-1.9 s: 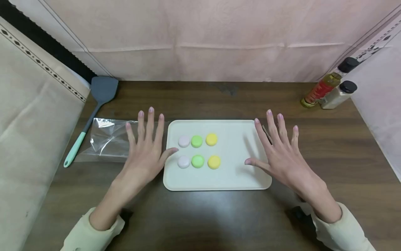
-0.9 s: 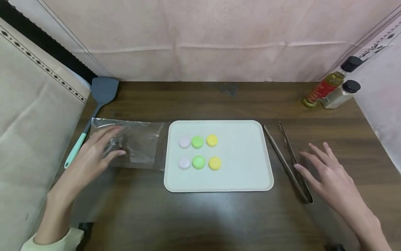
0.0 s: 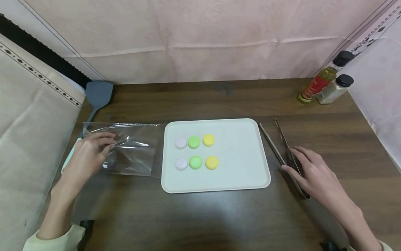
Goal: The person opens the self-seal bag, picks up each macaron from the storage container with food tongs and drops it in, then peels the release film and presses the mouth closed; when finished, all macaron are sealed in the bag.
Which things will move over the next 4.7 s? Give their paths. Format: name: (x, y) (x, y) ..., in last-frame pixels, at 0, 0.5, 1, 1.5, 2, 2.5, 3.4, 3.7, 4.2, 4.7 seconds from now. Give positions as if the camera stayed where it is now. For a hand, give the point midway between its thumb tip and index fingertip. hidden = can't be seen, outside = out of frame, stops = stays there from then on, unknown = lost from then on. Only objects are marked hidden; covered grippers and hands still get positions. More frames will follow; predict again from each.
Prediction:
metal food tongs: (286, 160) (285, 155) (287, 145) (289, 141) (295, 136) (260, 147) (239, 144) (237, 143) (234, 140) (202, 147)
yellow macaron: (209, 140) (209, 140) (209, 140) (209, 140) (209, 140) (209, 140) (209, 140) (209, 140) (206, 136) (173, 145)
left hand: (113, 145) (109, 144) (105, 142) (103, 143) (99, 143) stops
right hand: (285, 158) (285, 163) (292, 158) (298, 154) (300, 145) (265, 153) (245, 147) (243, 146) (241, 143) (212, 148)

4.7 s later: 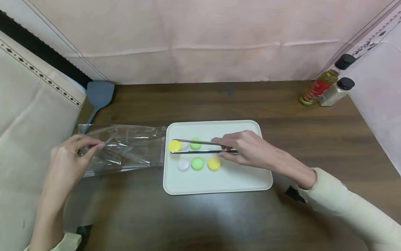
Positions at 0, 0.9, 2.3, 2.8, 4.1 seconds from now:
metal food tongs: (205, 148) (182, 142) (134, 150) (130, 149) (189, 146)
yellow macaron: (175, 146) (153, 143) (103, 155) stops
right hand: (214, 150) (191, 142) (141, 152) (136, 151) (198, 148)

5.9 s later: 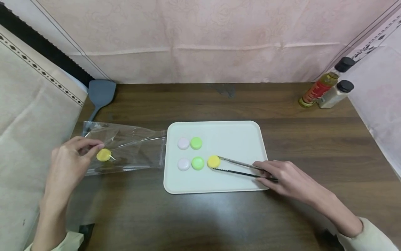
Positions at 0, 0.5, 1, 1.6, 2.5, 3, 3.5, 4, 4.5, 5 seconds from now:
clear plastic self-seal bag: (123, 149) (124, 148) (123, 149) (123, 149) (122, 148) (118, 150) (113, 150) (117, 151) stops
metal food tongs: (246, 170) (227, 161) (193, 149) (165, 146) (140, 145) (135, 142) (131, 143) (145, 141) (208, 145) (227, 165)
yellow macaron: (214, 162) (194, 155) (164, 146) (137, 145) (112, 142) (108, 137) (104, 140) (109, 144) stops
right hand: (251, 174) (234, 164) (204, 152) (179, 149) (151, 148) (146, 145) (141, 147) (159, 145) (220, 149) (237, 170)

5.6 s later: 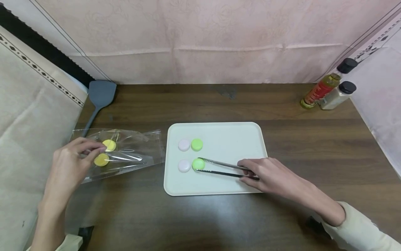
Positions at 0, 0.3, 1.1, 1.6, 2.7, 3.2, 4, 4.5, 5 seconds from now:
metal food tongs: (229, 169) (229, 169) (194, 150) (181, 148) (146, 150) (142, 151) (206, 144) (225, 148) (224, 148)
green macaron: (199, 165) (199, 164) (165, 148) (153, 147) (118, 154) (114, 154) stops
right hand: (238, 174) (239, 173) (207, 155) (192, 152) (157, 153) (152, 154) (219, 146) (235, 151) (233, 151)

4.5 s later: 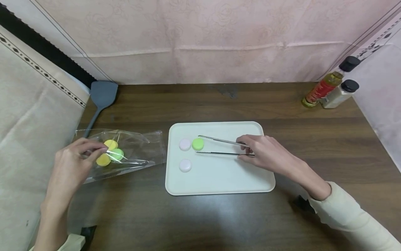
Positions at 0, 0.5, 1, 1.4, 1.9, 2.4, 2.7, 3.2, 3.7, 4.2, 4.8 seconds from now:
metal food tongs: (226, 147) (225, 147) (211, 149) (189, 151) (176, 150) (180, 150) (166, 152) (151, 146) (146, 140) (145, 140) (171, 143)
green macaron: (198, 144) (198, 144) (182, 146) (161, 150) (150, 151) (155, 153) (142, 156) (124, 146) (119, 139) stops
right hand: (237, 151) (234, 151) (221, 154) (200, 155) (188, 153) (193, 154) (181, 155) (162, 148) (155, 143) (155, 144) (186, 148)

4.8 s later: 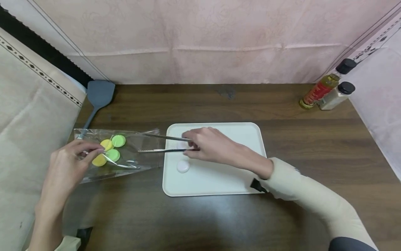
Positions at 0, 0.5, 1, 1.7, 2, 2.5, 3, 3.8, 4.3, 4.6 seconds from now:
metal food tongs: (169, 144) (205, 166) (206, 168) (192, 153) (182, 149) (177, 146) (164, 148) (149, 148) (157, 148) (166, 147)
pale purple macaron: (183, 166) (183, 166) (183, 166) (165, 152) (157, 149) (153, 147) (140, 149) (124, 152) (133, 151) (138, 154)
right hand: (184, 149) (216, 169) (218, 172) (205, 160) (194, 153) (188, 151) (176, 152) (160, 153) (166, 151) (179, 151)

